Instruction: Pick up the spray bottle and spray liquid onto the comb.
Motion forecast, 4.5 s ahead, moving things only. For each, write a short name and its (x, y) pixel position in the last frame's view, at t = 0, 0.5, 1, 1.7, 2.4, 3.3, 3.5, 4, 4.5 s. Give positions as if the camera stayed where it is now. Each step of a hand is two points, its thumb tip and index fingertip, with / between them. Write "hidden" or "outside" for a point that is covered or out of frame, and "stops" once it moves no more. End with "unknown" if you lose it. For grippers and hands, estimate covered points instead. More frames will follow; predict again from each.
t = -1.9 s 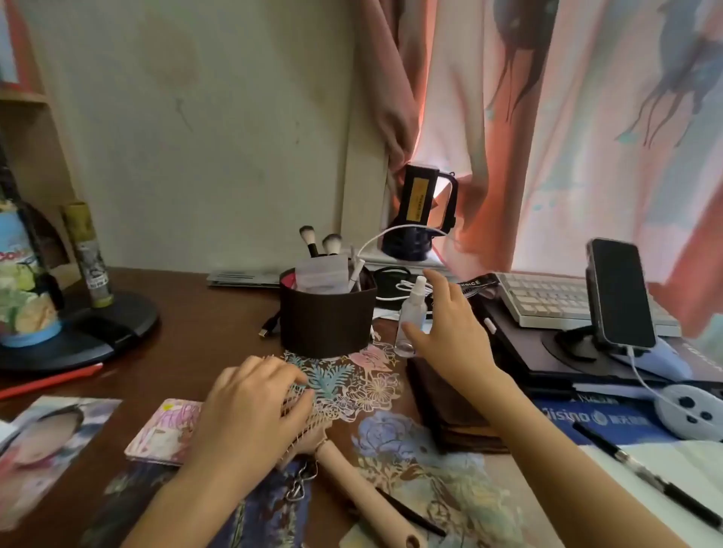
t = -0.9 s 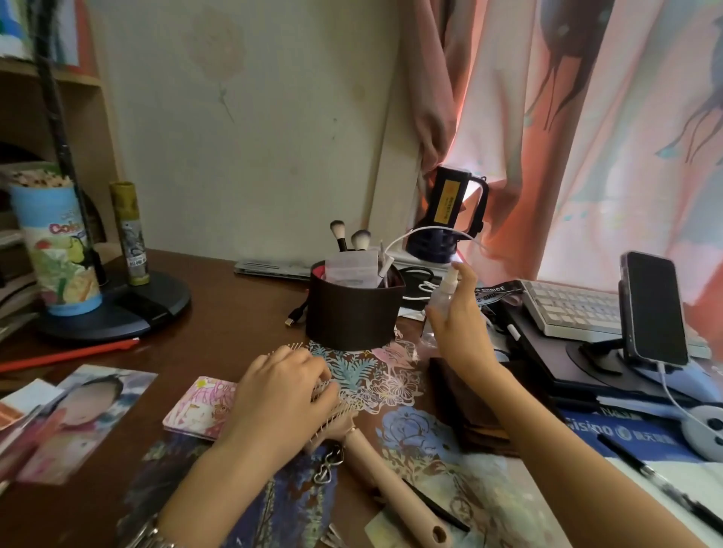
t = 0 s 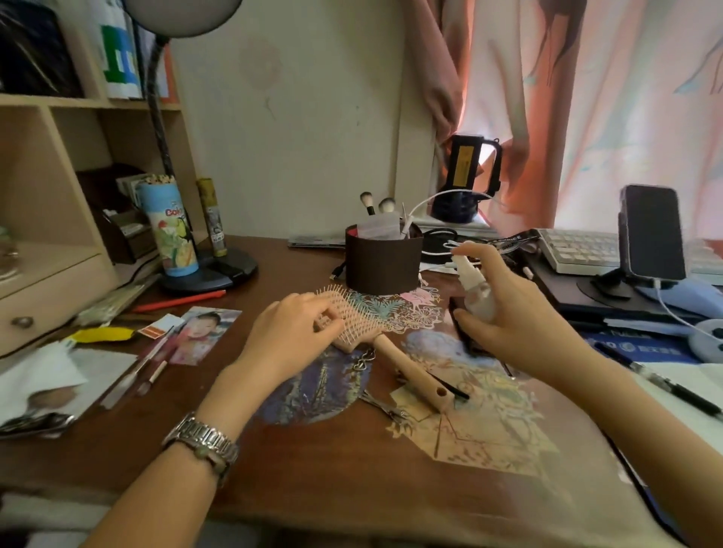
small clear spray bottle: (480, 298) (496, 375) (520, 407) (504, 380) (360, 316) (345, 318) (386, 305) (521, 306) (539, 283)
left hand: (343, 313)/(340, 312) (325, 387)/(324, 381) (337, 403)/(320, 380) (325, 396)/(310, 375) (257, 380)/(250, 370) (255, 380)/(250, 367) (254, 383)/(250, 369) (265, 370)/(261, 362) (434, 300)/(427, 298)
right hand: (451, 309)/(450, 251) (467, 382)/(460, 316) (494, 407)/(482, 345) (466, 388)/(467, 316) (345, 325)/(331, 265) (336, 325)/(318, 275) (362, 311)/(356, 249) (496, 280)/(501, 229) (516, 266)/(529, 221)

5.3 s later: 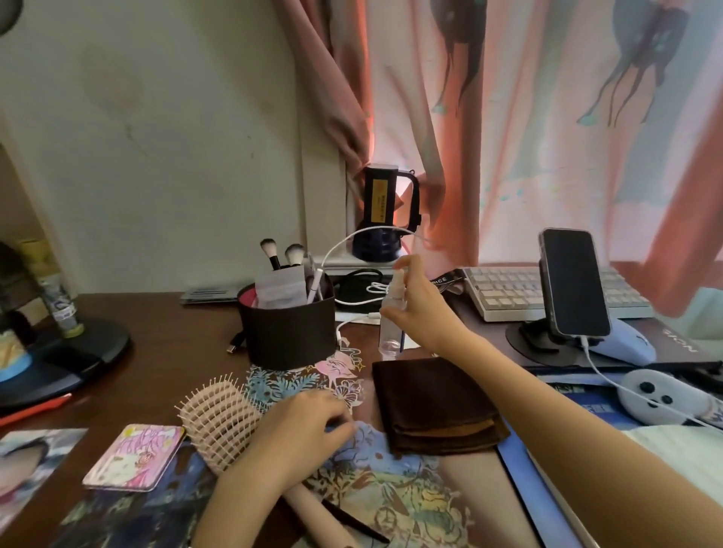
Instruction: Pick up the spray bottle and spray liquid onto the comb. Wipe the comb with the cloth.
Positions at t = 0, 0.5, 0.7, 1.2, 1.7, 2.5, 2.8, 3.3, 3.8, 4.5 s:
small clear spray bottle: (392, 318) (377, 318) stops
beige vented hairbrush (comb): (241, 443) (241, 443) (241, 443) (241, 443) (241, 443) (262, 449) (262, 447) (269, 425) (270, 405) (271, 401)
left hand: (363, 416)/(356, 421) (367, 417)/(360, 415) (367, 415)/(360, 414) (365, 418)/(358, 418) (344, 419)/(343, 414) (232, 479)/(248, 392) (234, 474)/(246, 391) (234, 459)/(243, 391) (226, 426)/(231, 380) (223, 420)/(231, 382)
right hand: (384, 305)/(392, 270) (369, 308)/(375, 278) (368, 312)/(374, 277) (372, 292)/(375, 249) (388, 371)/(393, 358) (294, 457)/(300, 446) (267, 483)/(281, 459) (284, 437)/(290, 417) (288, 408)/(294, 391) (366, 396)/(361, 377)

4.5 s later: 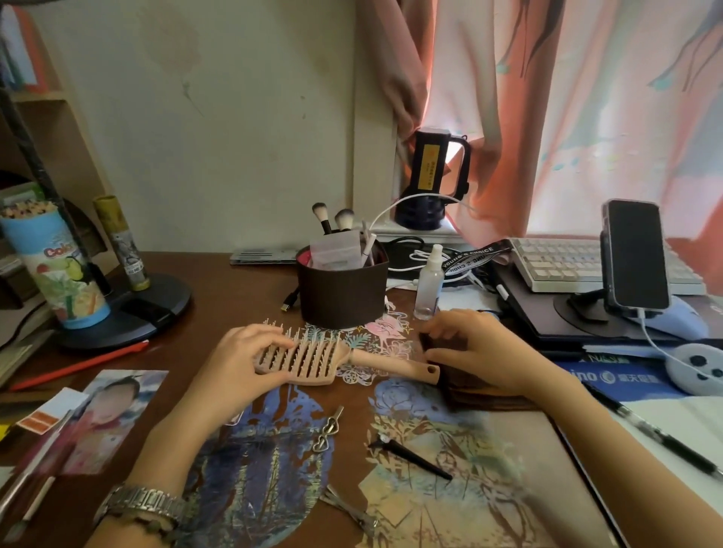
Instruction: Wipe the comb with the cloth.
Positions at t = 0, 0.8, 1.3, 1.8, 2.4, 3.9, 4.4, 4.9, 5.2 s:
beige vented hairbrush (comb): (330, 356) (332, 357) (348, 356) (357, 357) (357, 357) (350, 359) (349, 359) (354, 359) (355, 358)
folded dark brown cloth: (480, 382) (493, 353) (489, 350) (479, 363) (472, 362) (402, 366) (395, 369) (408, 369) (440, 373)
left hand: (293, 369)/(298, 336) (288, 371)/(295, 346) (306, 374)/(310, 349) (311, 367)/(313, 337) (308, 369)/(309, 333) (308, 368)/(304, 325) (308, 363)/(299, 316) (304, 358)/(290, 315) (303, 356)/(290, 313)
right hand: (426, 355)/(420, 338) (456, 389)/(448, 373) (462, 369)/(461, 356) (451, 357)/(445, 349) (435, 381)/(429, 352) (381, 370)/(369, 342) (381, 368)/(368, 350) (399, 374)/(385, 345) (431, 383)/(413, 354)

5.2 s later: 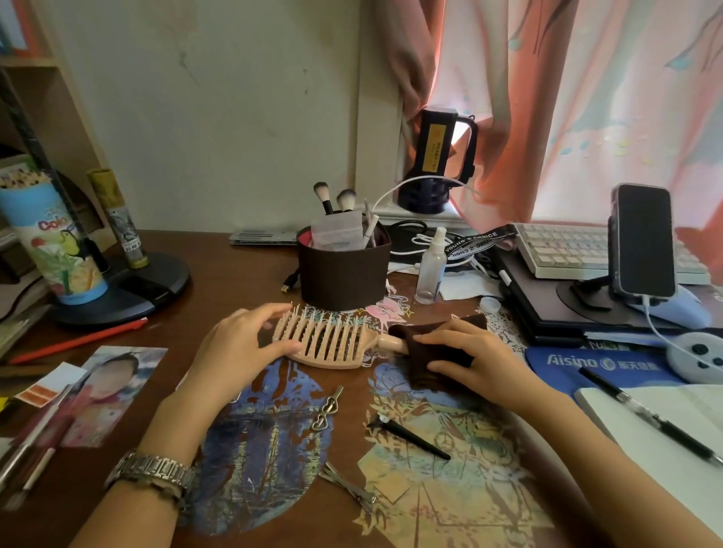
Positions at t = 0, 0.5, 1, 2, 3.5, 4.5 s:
folded dark brown cloth: (443, 353) (473, 363) (474, 363) (474, 363) (474, 363) (481, 359)
left hand: (303, 337)/(290, 294) (302, 339)/(290, 295) (300, 351)/(293, 297) (287, 333)/(287, 300) (306, 360)/(296, 305) (312, 350)/(301, 309)
right hand: (431, 366)/(413, 337) (457, 373)/(442, 336) (397, 353)/(400, 332) (378, 345)/(383, 335) (388, 354)/(384, 331) (444, 369)/(434, 343)

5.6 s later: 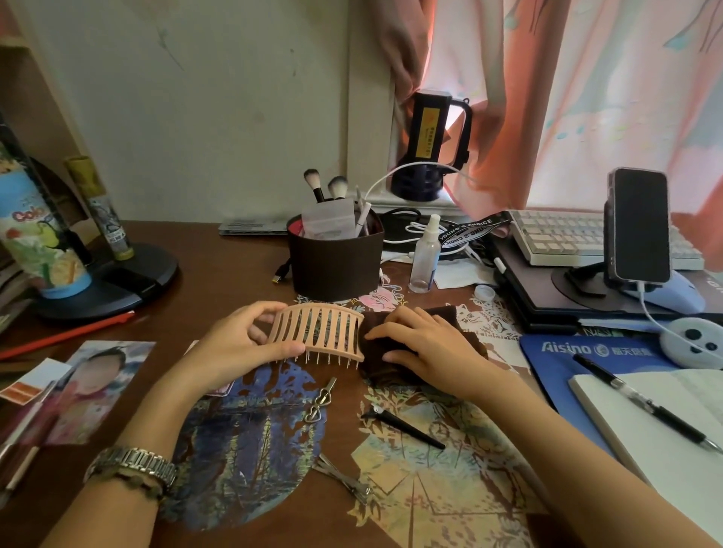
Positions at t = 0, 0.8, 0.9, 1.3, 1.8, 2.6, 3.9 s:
folded dark brown cloth: (407, 348) (408, 350) (408, 346) (409, 333) (405, 336) (429, 352) (411, 343)
right hand: (382, 351)/(364, 332) (392, 330)/(380, 319) (394, 324)/(381, 313) (400, 306)/(393, 292) (398, 308)/(388, 293) (406, 357)/(390, 327) (375, 305)/(361, 300)

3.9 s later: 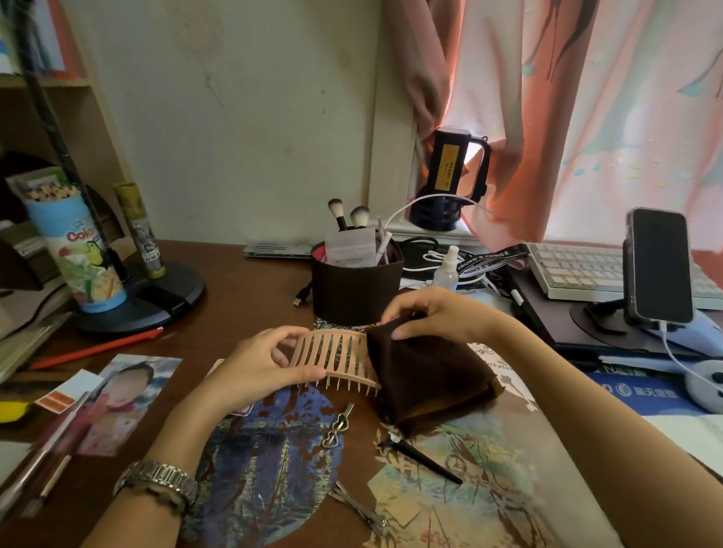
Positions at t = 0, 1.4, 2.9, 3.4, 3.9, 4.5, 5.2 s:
beige vented hairbrush (comb): (358, 358) (311, 355) (309, 360) (309, 378) (342, 363) (358, 363) (360, 357)
folded dark brown cloth: (429, 373) (358, 350) (349, 361) (335, 369) (387, 362) (418, 363) (422, 364)
left hand: (328, 367)/(316, 326) (314, 368)/(307, 319) (312, 379)/(310, 334) (312, 385)/(311, 338) (315, 384)/(314, 338) (324, 389)/(321, 331) (317, 380)/(312, 323)
right hand: (394, 333)/(381, 327) (355, 382)/(332, 353) (324, 399)/(306, 354) (316, 408)/(297, 363) (382, 410)/(356, 363) (417, 405)/(379, 362) (435, 393)/(396, 363)

